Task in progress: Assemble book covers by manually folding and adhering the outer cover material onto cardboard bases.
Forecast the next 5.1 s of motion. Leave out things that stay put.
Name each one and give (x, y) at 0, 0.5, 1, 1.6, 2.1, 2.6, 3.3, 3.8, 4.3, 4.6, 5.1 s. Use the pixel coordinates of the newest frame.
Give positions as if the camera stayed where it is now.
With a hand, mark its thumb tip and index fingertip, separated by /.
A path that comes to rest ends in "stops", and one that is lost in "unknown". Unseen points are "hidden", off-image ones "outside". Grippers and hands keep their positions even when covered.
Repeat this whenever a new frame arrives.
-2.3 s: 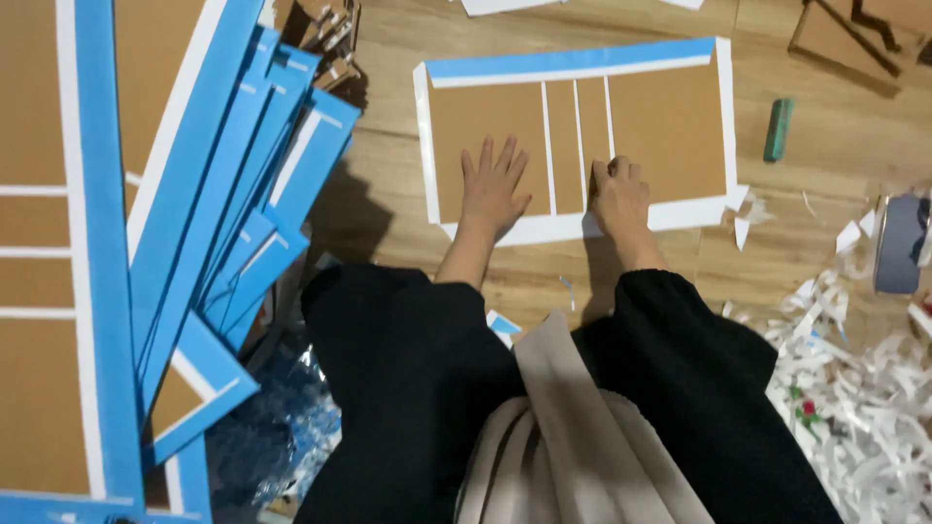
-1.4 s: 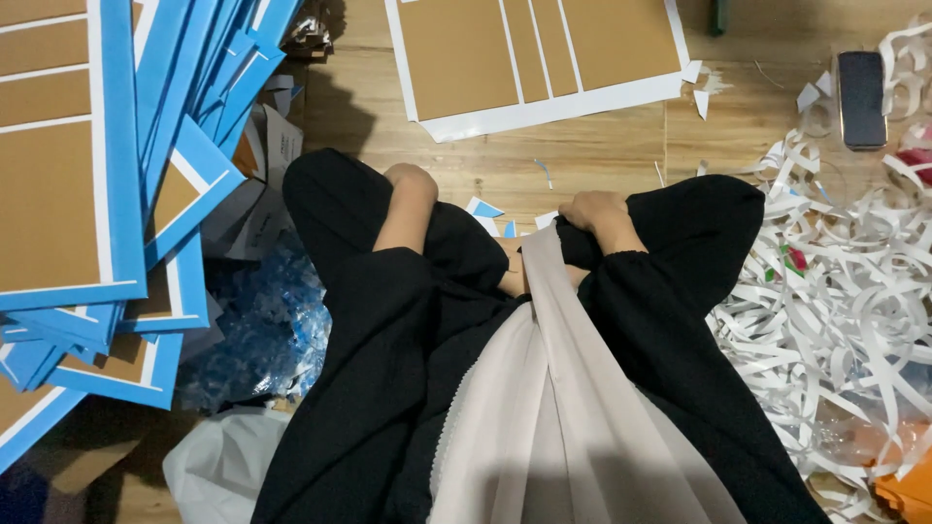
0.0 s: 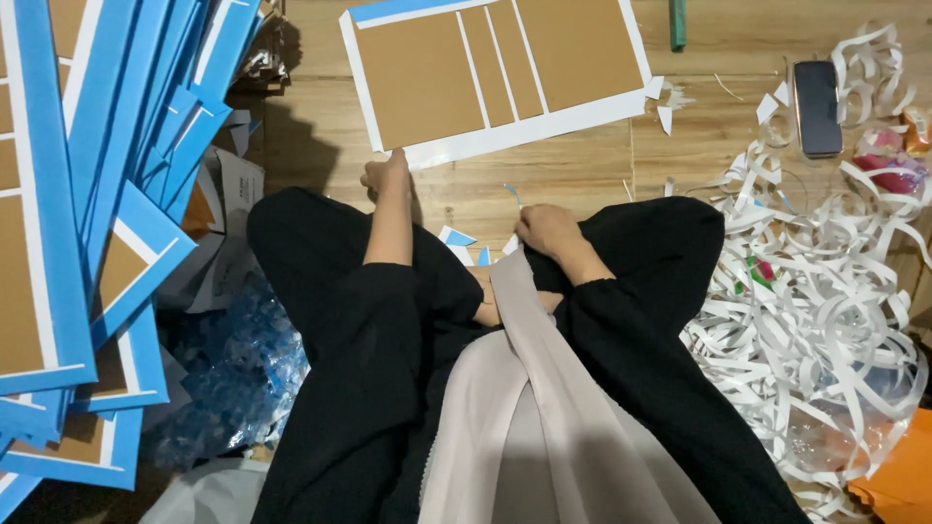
cardboard book cover with blue and white paper edges: (498, 64) (499, 56) (503, 60) (502, 71) (504, 85) (504, 92) stops
left hand: (401, 150)/(374, 166) (407, 144)/(386, 163) (402, 146)/(383, 171) (391, 155)/(392, 161) (407, 169)/(413, 175) (409, 173)/(413, 179) (408, 172)/(412, 176) (413, 173)/(416, 178) stops
right hand: (519, 224)/(526, 226) (507, 178)/(506, 134) (517, 177)/(517, 143) (521, 191)/(520, 154) (457, 181)/(452, 175) (430, 180)/(430, 184) (431, 191)/(432, 188) (430, 182)/(434, 184) (436, 193)/(438, 185) (425, 189)/(432, 193) (429, 189)/(429, 191)

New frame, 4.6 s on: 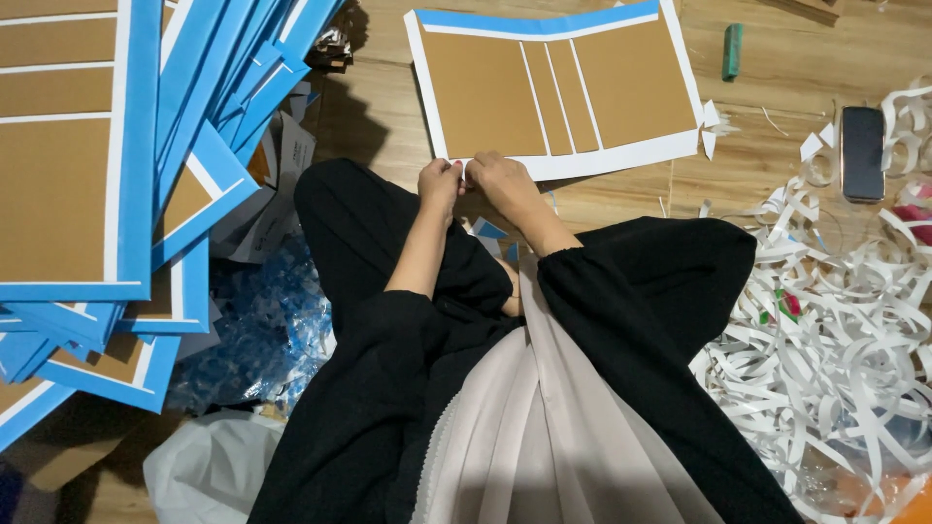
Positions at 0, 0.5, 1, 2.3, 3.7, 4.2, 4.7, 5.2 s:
cardboard book cover with blue and white paper edges: (558, 96) (560, 99) (566, 99) (561, 96) (564, 80) (568, 76) (557, 85) (543, 83)
left hand: (459, 164)/(462, 169) (460, 164)/(462, 168) (466, 166)/(467, 169) (463, 163)/(464, 165) (464, 160)/(465, 162) (463, 160)/(464, 163) (428, 139)/(432, 144) (426, 114)/(420, 129)
right hand: (472, 174)/(477, 179) (474, 175)/(474, 177) (477, 180)/(481, 176) (484, 170)/(486, 169) (490, 166)/(496, 162) (479, 169)/(485, 160) (653, 131)/(657, 138) (928, 374)/(924, 374)

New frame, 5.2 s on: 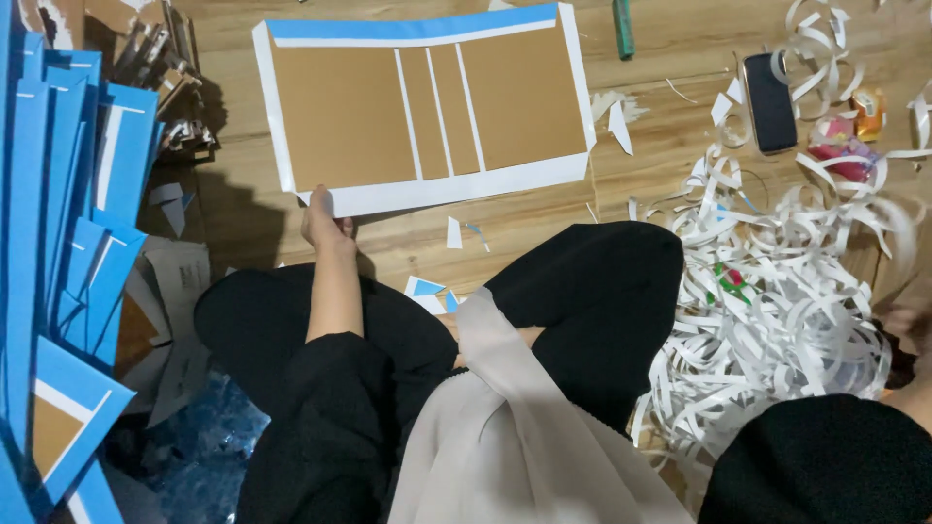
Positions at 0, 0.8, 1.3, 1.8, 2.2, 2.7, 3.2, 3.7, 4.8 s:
cardboard book cover with blue and white paper edges: (438, 114) (439, 93) (437, 102) (435, 105) (435, 95) (435, 88) (433, 84) (432, 83) (431, 96)
left hand: (322, 184)/(323, 194) (344, 193)/(327, 194) (418, 207)/(418, 144) (413, 178)/(414, 162) (417, 183)/(410, 163) (441, 174)/(420, 152) (442, 159)/(424, 153) (440, 157)/(423, 152) (437, 169)/(423, 156)
right hand: (864, 312)/(861, 312) (468, 165)/(456, 146) (461, 174)/(458, 165) (475, 162)/(471, 155) (478, 158)/(476, 151) (476, 174)/(475, 139) (494, 127)/(507, 106) (482, 171)/(513, 125) (543, 178)/(551, 146)

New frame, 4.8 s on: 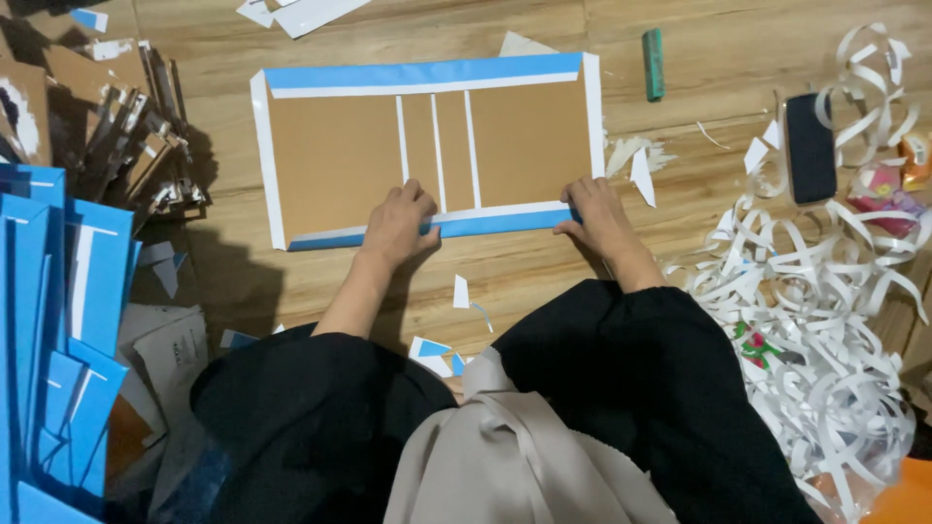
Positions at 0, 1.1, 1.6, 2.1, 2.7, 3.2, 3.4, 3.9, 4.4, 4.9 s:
cardboard book cover with blue and white paper edges: (437, 150) (424, 137) (426, 148) (434, 123) (426, 136) (415, 157) (415, 159) (416, 162) (415, 156) (417, 149)
left hand: (443, 233)/(428, 217) (409, 219)/(402, 211) (427, 219)/(428, 199) (442, 214)/(400, 136) (487, 215)/(481, 199) (491, 222)/(486, 219) (492, 223)/(489, 220) (494, 230)/(488, 226) (494, 221)/(483, 213) (494, 210)/(483, 202)
right hand: (556, 234)/(565, 201) (540, 219)/(542, 185) (553, 224)/(551, 186) (556, 219)/(551, 193) (553, 224)/(553, 196) (549, 226)/(541, 198) (544, 228)/(540, 203) (536, 222)/(544, 211) (544, 212)/(551, 199) (544, 202)/(548, 193)

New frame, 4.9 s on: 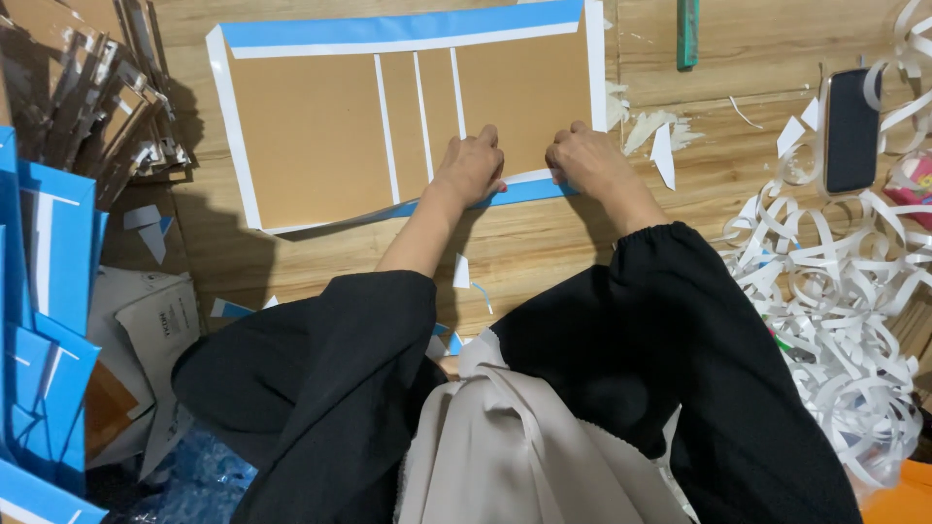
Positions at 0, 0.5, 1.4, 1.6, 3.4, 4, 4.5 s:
left hand: (502, 186)/(491, 177) (504, 181)/(497, 167) (505, 169)/(497, 157) (506, 169)/(498, 155) (496, 162)/(479, 119) (467, 181)/(463, 149) (456, 187)/(448, 176)
right hand: (557, 178)/(561, 168) (560, 173)/(565, 156) (514, 218)/(561, 172) (529, 210)/(578, 168) (478, 157)/(502, 115) (469, 246)/(499, 193) (437, 256)/(467, 200)

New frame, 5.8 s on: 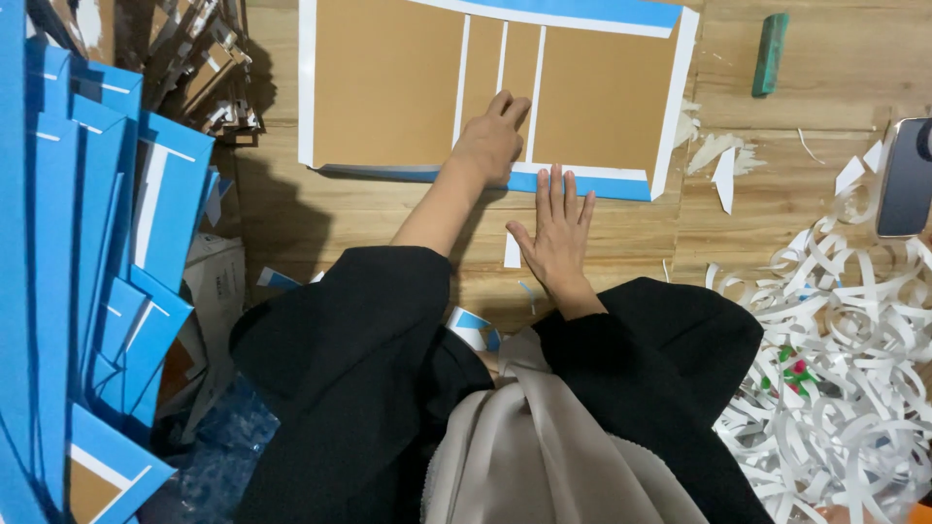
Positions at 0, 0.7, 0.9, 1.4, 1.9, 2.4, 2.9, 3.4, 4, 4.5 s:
cardboard book cover with blue and white paper edges: (498, 87) (496, 91) (499, 89) (503, 86) (504, 83) (502, 83) (477, 58) (483, 61) stops
left hand: (503, 162)/(502, 157) (504, 159)/(498, 154) (504, 165)/(500, 142) (503, 167)/(505, 136) (502, 168)/(506, 133) (506, 169)/(507, 138) (388, 158)/(362, 140) (384, 167)/(366, 167) (378, 166)/(356, 164) (374, 156)/(356, 157)
right hand: (507, 219)/(540, 172) (489, 224)/(522, 175) (484, 235)/(510, 181) (447, 245)/(448, 198) (421, 253)/(420, 192) (394, 248)/(388, 172) (408, 235)/(404, 170) (409, 236)/(407, 172) (386, 247)/(380, 179) (359, 252)/(349, 185)

